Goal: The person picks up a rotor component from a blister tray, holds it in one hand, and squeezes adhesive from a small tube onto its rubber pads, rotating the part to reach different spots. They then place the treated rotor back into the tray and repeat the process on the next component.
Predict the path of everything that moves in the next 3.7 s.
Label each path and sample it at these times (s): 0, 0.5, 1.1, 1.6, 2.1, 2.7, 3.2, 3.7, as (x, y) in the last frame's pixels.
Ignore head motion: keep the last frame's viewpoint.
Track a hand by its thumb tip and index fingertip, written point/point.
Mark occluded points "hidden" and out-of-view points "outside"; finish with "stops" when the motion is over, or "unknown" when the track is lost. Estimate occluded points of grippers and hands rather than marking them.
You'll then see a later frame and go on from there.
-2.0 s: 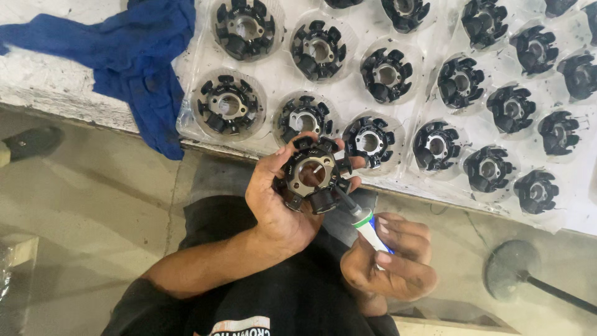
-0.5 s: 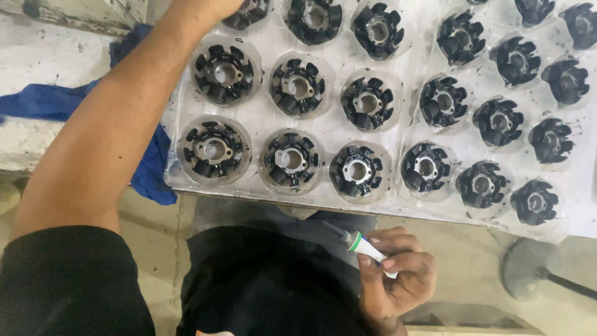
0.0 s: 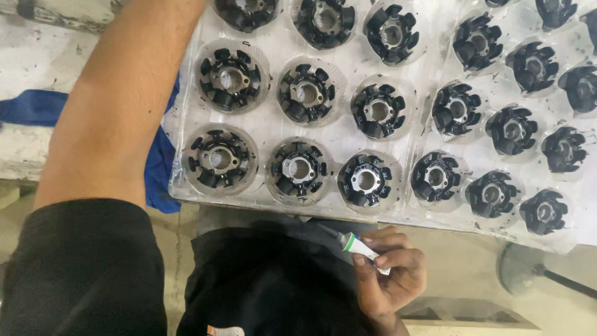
small white adhesive tube: (361, 248) (369, 243) (385, 244) (359, 268) (348, 270) (351, 270) (351, 267) (359, 266)
black rotor with metal hub: hidden (261, 7) (286, 181) (290, 226) (298, 228) (303, 220) (297, 214) (302, 209)
right hand: (360, 252)/(384, 258) (374, 251)/(396, 254) (378, 247)/(407, 260) (363, 272)/(378, 289) (352, 267)/(369, 290) (352, 269)/(368, 290) (351, 268)/(374, 285) (353, 260)/(380, 284)

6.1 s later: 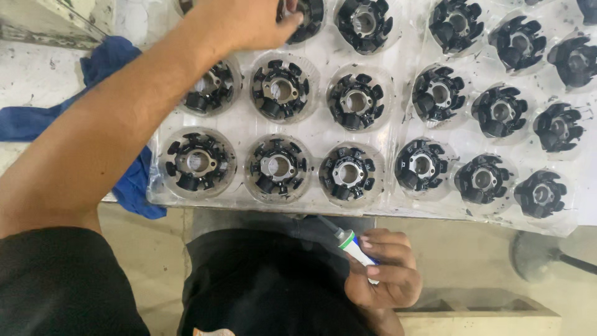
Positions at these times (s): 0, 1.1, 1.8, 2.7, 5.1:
small white adhesive tube: (354, 249) (352, 247) (342, 261) (360, 262) (367, 251)
black rotor with metal hub: (301, 16) (267, 199) (284, 226) (285, 212) (292, 22)
left hand: (302, 19)/(290, 10) (239, 197)/(279, 160) (267, 225)/(304, 200) (249, 196)/(282, 172) unknown
right hand: (354, 248)/(376, 265) (347, 245)/(377, 255) (335, 267)/(359, 283) (362, 252)/(383, 281) (365, 251)/(387, 268)

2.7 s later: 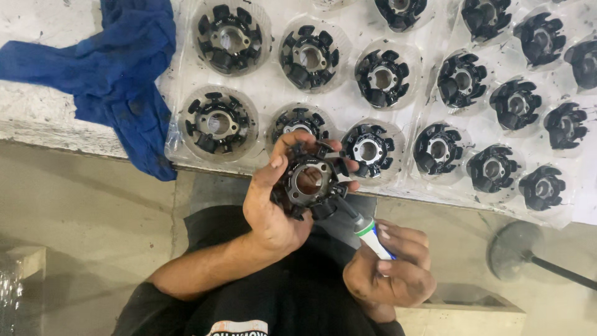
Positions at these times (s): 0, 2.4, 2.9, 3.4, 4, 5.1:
small white adhesive tube: (372, 239) (378, 230) (390, 227) (359, 228) (354, 240) (367, 238)
black rotor with metal hub: (310, 179) outside stops
black rotor with metal hub: hidden hidden (352, 76) (305, 168) (316, 195) (312, 185)
right hand: (374, 229)/(395, 257) (375, 230)/(396, 248) (387, 229)/(411, 243) (355, 225)/(382, 247) (362, 233)/(370, 260) (362, 231)/(382, 257)

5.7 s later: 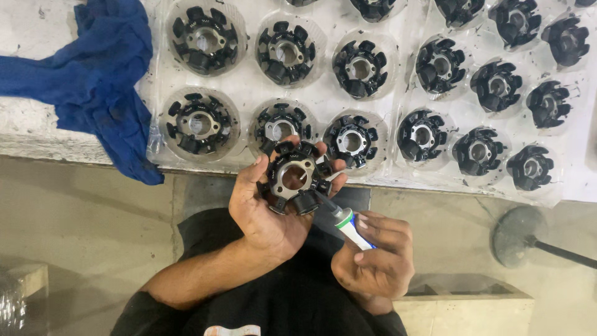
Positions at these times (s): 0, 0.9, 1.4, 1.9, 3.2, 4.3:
small white adhesive tube: (352, 231) (356, 224) (364, 216) (404, 225) (353, 228) (355, 223)
black rotor with metal hub: (372, 5) (372, 5) (372, 5) (402, 9) (302, 166) (298, 154)
right hand: (351, 223)/(366, 248) (353, 220)/(375, 238) (359, 212)/(382, 231) (403, 226)/(419, 238) (351, 221)/(372, 245) (359, 214)/(367, 243)

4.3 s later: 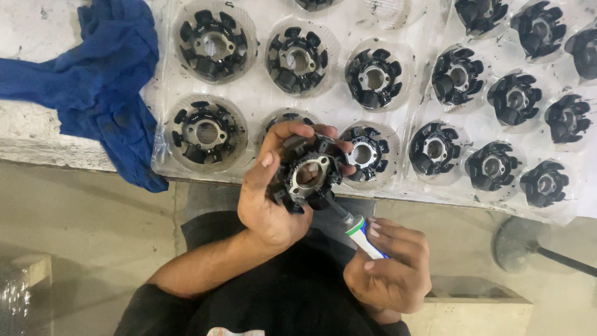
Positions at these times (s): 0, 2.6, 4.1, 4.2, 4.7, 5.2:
small white adhesive tube: (363, 238) (428, 221) (369, 247) (367, 247) (360, 243) (389, 246)
black rotor with metal hub: (310, 174) hidden (396, 8) stops
black rotor with metal hub: hidden (430, 15) (331, 196) (331, 195) (329, 193) (330, 185)
left hand: (269, 154)/(308, 138) (420, 63)/(399, 46) (325, 215)/(344, 180) (325, 212)/(346, 178) (328, 205)/(346, 173) (315, 185)/(337, 163)
right hand: (367, 229)/(374, 259) (425, 224)/(443, 239) (373, 243)/(395, 266) (372, 244)/(391, 265) (369, 239)/(375, 263) (391, 248)/(418, 257)

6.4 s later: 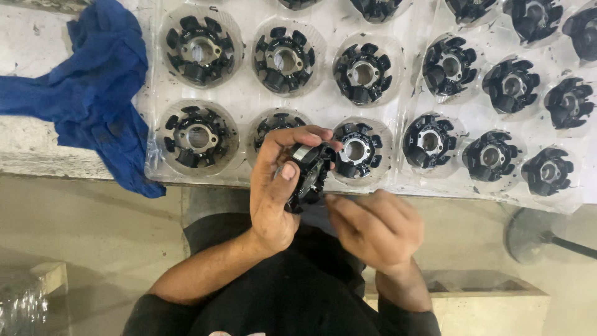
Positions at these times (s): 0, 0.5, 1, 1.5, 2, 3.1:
small white adhesive tube: hidden outside (403, 188) (364, 241) (359, 244) (366, 245)
black rotor with metal hub: (310, 175) (302, 175) (299, 177) (300, 190) (301, 195) (306, 184)
left hand: (287, 167)/(312, 147) (277, 164)/(304, 140) (280, 176)/(303, 150) (295, 199)/(312, 168) (300, 206)/(319, 174) (275, 173)/(308, 152)
right hand: (337, 201)/(343, 198) outside/(587, 93) (415, 195)/(429, 158) (359, 236)/(390, 247) (365, 245)/(371, 265) (366, 243)/(375, 264)

